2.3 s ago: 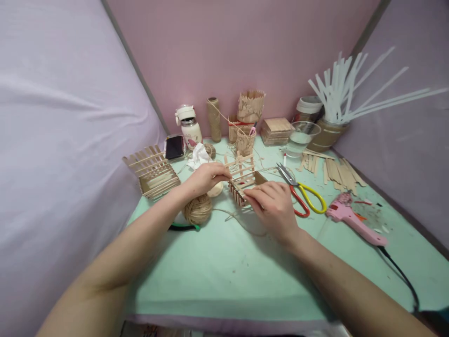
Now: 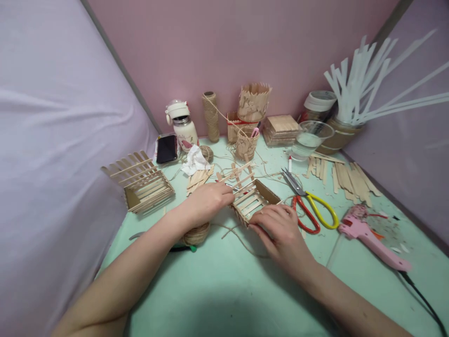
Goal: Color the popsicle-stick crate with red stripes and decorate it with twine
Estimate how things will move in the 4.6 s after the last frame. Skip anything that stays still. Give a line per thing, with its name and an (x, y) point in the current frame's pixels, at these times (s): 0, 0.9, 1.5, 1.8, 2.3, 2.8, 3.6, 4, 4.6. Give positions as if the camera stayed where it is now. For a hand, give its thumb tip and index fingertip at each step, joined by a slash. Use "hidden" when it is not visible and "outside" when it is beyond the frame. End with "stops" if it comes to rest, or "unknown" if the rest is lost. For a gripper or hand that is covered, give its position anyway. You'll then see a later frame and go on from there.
short length of jute twine: (241, 212) (248, 216) (246, 218) (247, 216) (247, 216) (250, 215) (304, 299) (316, 328) (297, 329)
popsicle-stick crate with red stripes: (253, 199) (257, 205) (257, 204) (258, 203) (257, 204) (258, 205) (259, 209) stops
left hand: (231, 203)/(229, 204) (235, 206)/(234, 207) (235, 207)/(235, 207) (234, 208)/(234, 207) (230, 203)/(250, 184) (232, 203)/(250, 186) (305, 306)/(289, 288) outside/(306, 320) (315, 332)/(299, 314)
right hand: (254, 222)/(251, 227) (263, 221)/(265, 224) (260, 227)/(261, 230) (262, 229)/(259, 228) (266, 229)/(259, 228) (271, 228)/(264, 226) (321, 311)/(314, 305) outside (322, 311)/(314, 310)

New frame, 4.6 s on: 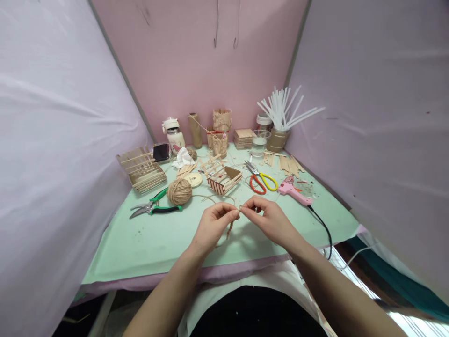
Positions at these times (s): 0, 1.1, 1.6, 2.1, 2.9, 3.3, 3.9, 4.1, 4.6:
scissors with red and yellow handles: (260, 178) hidden (264, 243) (263, 244) (258, 174) (243, 205) (238, 216) (253, 211) (252, 251)
short length of jute twine: (234, 217) (221, 218) (227, 219) (229, 223) (219, 205) (223, 205) (233, 225) (232, 214) (213, 207)
left hand: (239, 210)/(237, 213) (221, 201)/(221, 204) (228, 206)/(227, 210) (235, 212)/(234, 217) (217, 199)/(213, 195) (215, 191)/(207, 190) (233, 221)/(230, 229) (228, 212)/(228, 213) (216, 200)/(216, 204)

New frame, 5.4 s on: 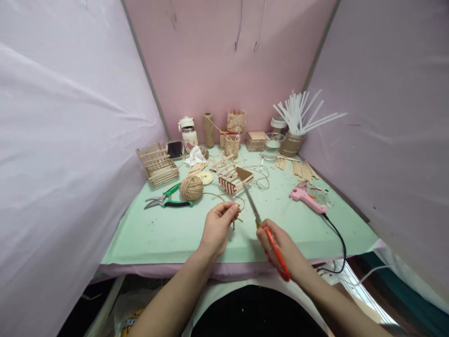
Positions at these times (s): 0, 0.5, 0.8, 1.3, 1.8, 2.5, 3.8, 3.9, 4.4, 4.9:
scissors with red and yellow handles: (265, 230) (266, 182) (270, 186) stops
short length of jute twine: (235, 215) (233, 207) (233, 208) (235, 204) (237, 208) (241, 219) (239, 208) (239, 208) (239, 208) (241, 212)
right hand: (255, 223)/(266, 235) (269, 186)/(275, 182) (258, 186)/(257, 187) (240, 201)/(239, 206) (241, 204)/(241, 209) stops

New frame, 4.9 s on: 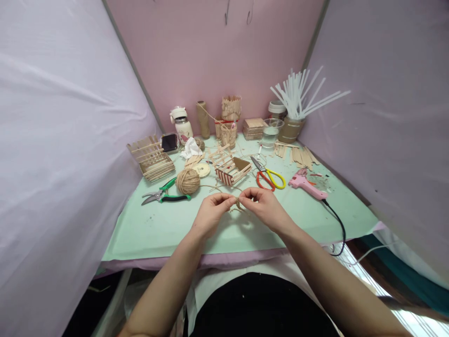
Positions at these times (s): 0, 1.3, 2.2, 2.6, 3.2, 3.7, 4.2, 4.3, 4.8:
short length of jute twine: (238, 203) (234, 202) (234, 203) (232, 198) (235, 196) (236, 196) (236, 190) stops
left hand: (239, 198)/(237, 201) (236, 201)/(234, 202) (235, 202)/(233, 204) (227, 191)/(224, 194) (223, 188)/(223, 192) (222, 189)/(222, 191) (222, 190)/(222, 186) stops
right hand: (239, 197)/(240, 202) (237, 200)/(239, 206) (236, 202)/(238, 208) (244, 191)/(238, 200) (243, 197)/(242, 199) (245, 197)/(243, 197) (246, 193)/(247, 198) (245, 191)/(245, 197) (246, 191)/(240, 192)

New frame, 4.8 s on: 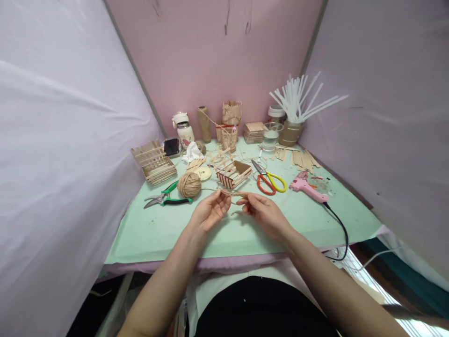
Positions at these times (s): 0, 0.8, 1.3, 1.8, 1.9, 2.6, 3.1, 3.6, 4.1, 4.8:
short length of jute twine: (235, 194) (228, 201) (243, 208) (242, 213) (243, 213) (242, 218) (243, 220) (239, 217) (242, 223) (237, 206)
left hand: (221, 192)/(222, 190) (225, 186)/(221, 191) (239, 199)/(238, 202) (242, 201)/(242, 205) (244, 202)/(242, 206) (243, 203)/(242, 209) (244, 208)/(240, 212) (244, 211)/(243, 211) (246, 210)/(244, 213) (237, 192)/(235, 196)
right hand: (247, 194)/(240, 195) (301, 192)/(317, 183) (252, 198)/(250, 198) (244, 201)/(246, 205) (244, 201)/(246, 206) (245, 203)/(245, 209) (246, 210)/(241, 209) (246, 206)/(248, 212) (245, 206)/(248, 213) (305, 188)/(310, 184)

